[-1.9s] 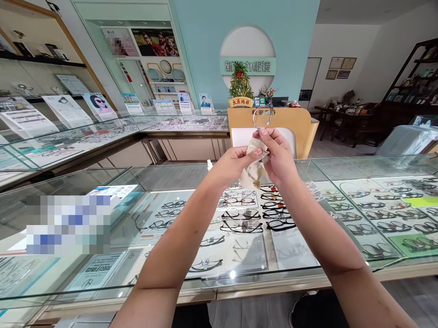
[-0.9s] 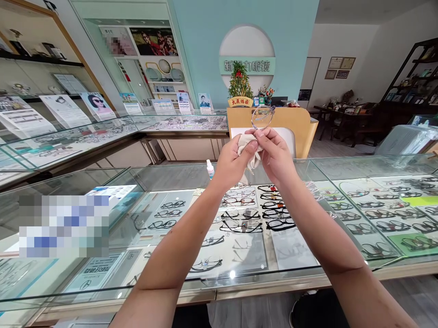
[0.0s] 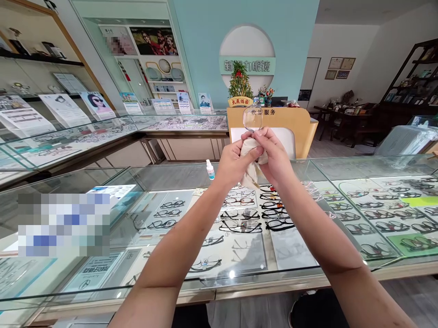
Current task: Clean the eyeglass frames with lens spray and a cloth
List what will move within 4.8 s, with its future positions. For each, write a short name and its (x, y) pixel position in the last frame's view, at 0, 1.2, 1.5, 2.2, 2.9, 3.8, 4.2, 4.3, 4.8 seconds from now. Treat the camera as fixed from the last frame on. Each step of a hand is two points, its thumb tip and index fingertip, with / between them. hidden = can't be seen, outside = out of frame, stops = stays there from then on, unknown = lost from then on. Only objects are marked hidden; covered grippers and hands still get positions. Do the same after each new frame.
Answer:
gray-blue translucent eyeglasses: (253, 130) (254, 129) (259, 144) (251, 140) (248, 141) (248, 149) (248, 149) (249, 149) (249, 154)
beige cleaning cloth: (252, 157) (250, 159) (241, 150) (240, 146) (241, 152) (237, 160) (241, 164) (239, 165) (241, 150)
left hand: (266, 149)/(259, 148) (253, 137)/(256, 144) (229, 123)/(241, 129) (236, 130)/(230, 122) (247, 139)/(241, 137) (235, 127)/(235, 144) (249, 146)/(239, 140) (248, 140)/(237, 141) (224, 120)/(234, 131)
right hand: (253, 128)/(259, 139) (255, 125)/(256, 136) (263, 126)/(265, 134) (245, 143)/(247, 149) (243, 150)/(247, 155) (236, 165)/(241, 165) (246, 155)/(243, 159) (245, 159)/(242, 161) (244, 149)/(245, 153)

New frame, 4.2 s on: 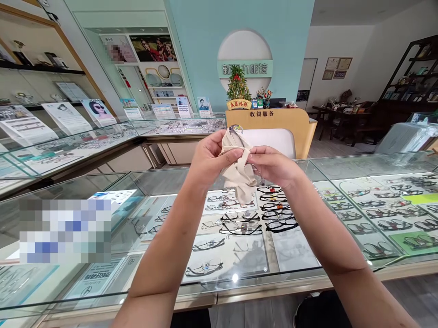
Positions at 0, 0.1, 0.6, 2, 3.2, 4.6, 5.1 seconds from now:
gray-blue translucent eyeglasses: (246, 151) (246, 151) (247, 156) (242, 142) (238, 116) (242, 120) (242, 122)
beige cleaning cloth: (239, 166) (237, 167) (239, 152) (225, 152) (200, 143) (207, 142) (208, 142)
left hand: (246, 148)/(237, 143) (245, 143)/(235, 143) (221, 124)/(232, 134) (250, 156)/(235, 128) (225, 131)/(206, 104) (231, 138)/(215, 119) (231, 138)/(215, 120)
right hand: (244, 157)/(241, 162) (242, 161)/(240, 163) (242, 151)/(243, 155) (257, 144)/(265, 163) (261, 132)/(268, 106) (261, 131)/(265, 120) (260, 132)/(266, 120)

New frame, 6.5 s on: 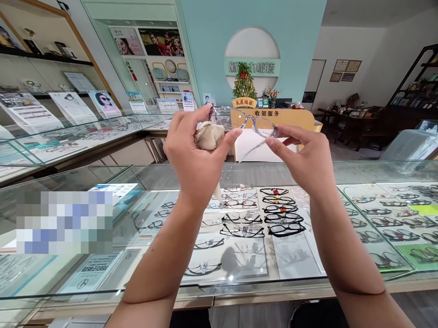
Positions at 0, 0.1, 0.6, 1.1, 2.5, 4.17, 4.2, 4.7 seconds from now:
gray-blue translucent eyeglasses: (248, 122) (248, 122) (253, 116) (248, 116) (252, 122) (255, 116) (255, 114) (260, 132)
beige cleaning cloth: (209, 138) (209, 138) (216, 141) (213, 141) (217, 142) (232, 178) (231, 180) (222, 199)
left hand: (238, 130)/(217, 110) (239, 128)/(218, 110) (242, 133)/(223, 111) (239, 130)/(212, 102) (243, 135)/(218, 102) (236, 118)/(225, 120) (235, 117)/(229, 122) (248, 126)/(253, 146)
right hand: (264, 138)/(268, 135) (265, 138)/(269, 132) (274, 129)/(284, 100) (273, 131)/(278, 102) (276, 125)/(278, 104) (299, 120)/(285, 121) (294, 122)/(282, 121) (254, 149)/(255, 144)

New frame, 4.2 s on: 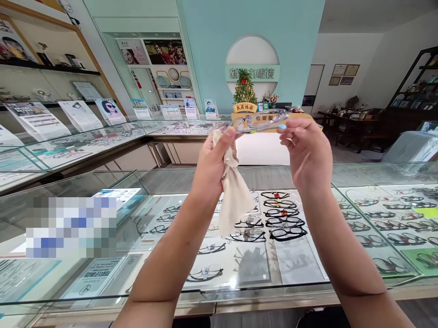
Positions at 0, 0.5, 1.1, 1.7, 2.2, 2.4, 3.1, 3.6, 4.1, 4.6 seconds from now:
gray-blue translucent eyeglasses: (255, 122) (259, 139) (281, 145) (323, 220) stops
beige cleaning cloth: hidden hidden (205, 193) (222, 193) (246, 194) (247, 195) (243, 219) (239, 224) (220, 225) (222, 224)
clear pink eyeglasses with red tag: hidden hidden hidden hidden (311, 200) (311, 200) (310, 199) (272, 181) (246, 190) (245, 193)
left hand: (235, 124)/(230, 128) (248, 132)/(253, 151) (244, 140)/(234, 145) (244, 143)/(235, 150) (246, 148)/(239, 153) (247, 149)/(240, 153) (248, 151)/(237, 161) (246, 166)/(240, 172) (242, 188)/(241, 189) (245, 194)/(241, 194)
right hand: (292, 128)/(281, 127) (254, 154)/(254, 149) (283, 157)/(290, 158) (325, 211)/(324, 212) (326, 216)/(325, 218) (329, 215)/(328, 218) (320, 203)/(316, 202) (278, 184)/(274, 181) (254, 198)/(244, 196) (246, 197)/(248, 199)

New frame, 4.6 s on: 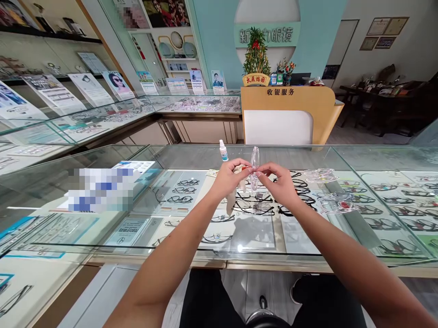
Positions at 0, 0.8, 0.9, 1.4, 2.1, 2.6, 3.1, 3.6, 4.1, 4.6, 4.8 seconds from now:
beige cleaning cloth: (233, 193) hidden hidden (243, 186) hidden (216, 186) (213, 182) stops
clear pink eyeglasses with red tag: (255, 169) (255, 173) (257, 170) (267, 160) (289, 149) (291, 149) (291, 148) (284, 155) (269, 164) (266, 166) (263, 167)
small white lens spray bottle: (224, 151) (224, 151) (224, 151) (224, 151) (224, 151) (224, 151) (227, 152) (266, 167) hidden (252, 176) (254, 173)
left hand: (255, 169)/(251, 169) (233, 156)/(235, 155) (230, 154)/(229, 152) (255, 172)/(261, 171) (231, 158)/(230, 150) (220, 161)/(218, 156) (229, 152)/(225, 149) (243, 152)/(244, 153) (232, 146)/(250, 172) (232, 143)/(246, 173) (247, 154)/(248, 173)
right hand: (256, 172)/(258, 174) (257, 173)/(258, 177) (259, 170)/(260, 174) (271, 161)/(272, 167) (292, 148)/(290, 149) (295, 147)/(292, 150) (295, 149)/(290, 151) (286, 156)/(285, 160) (269, 166)/(271, 170) (265, 168)/(269, 172) (263, 170)/(267, 174)

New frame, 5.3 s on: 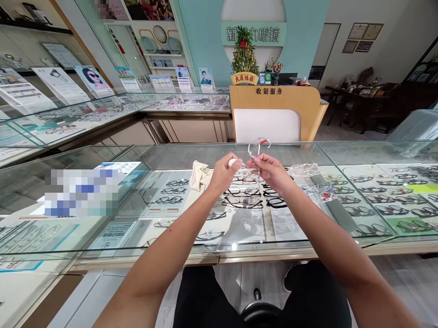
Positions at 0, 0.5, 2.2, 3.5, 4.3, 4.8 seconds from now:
beige cleaning cloth: (200, 177) (200, 177) (195, 160) (248, 179) (246, 182) (245, 184)
clear pink eyeglasses with red tag: (255, 159) (261, 154) (261, 155) (262, 152) (253, 156) (254, 155)
small white lens spray bottle: (233, 163) (213, 150) (169, 160) stops
left hand: (243, 157)/(236, 168) (219, 152)/(213, 150) (190, 144)/(192, 147) (259, 171)/(247, 163) (260, 167)/(256, 170) (249, 160)/(250, 175)

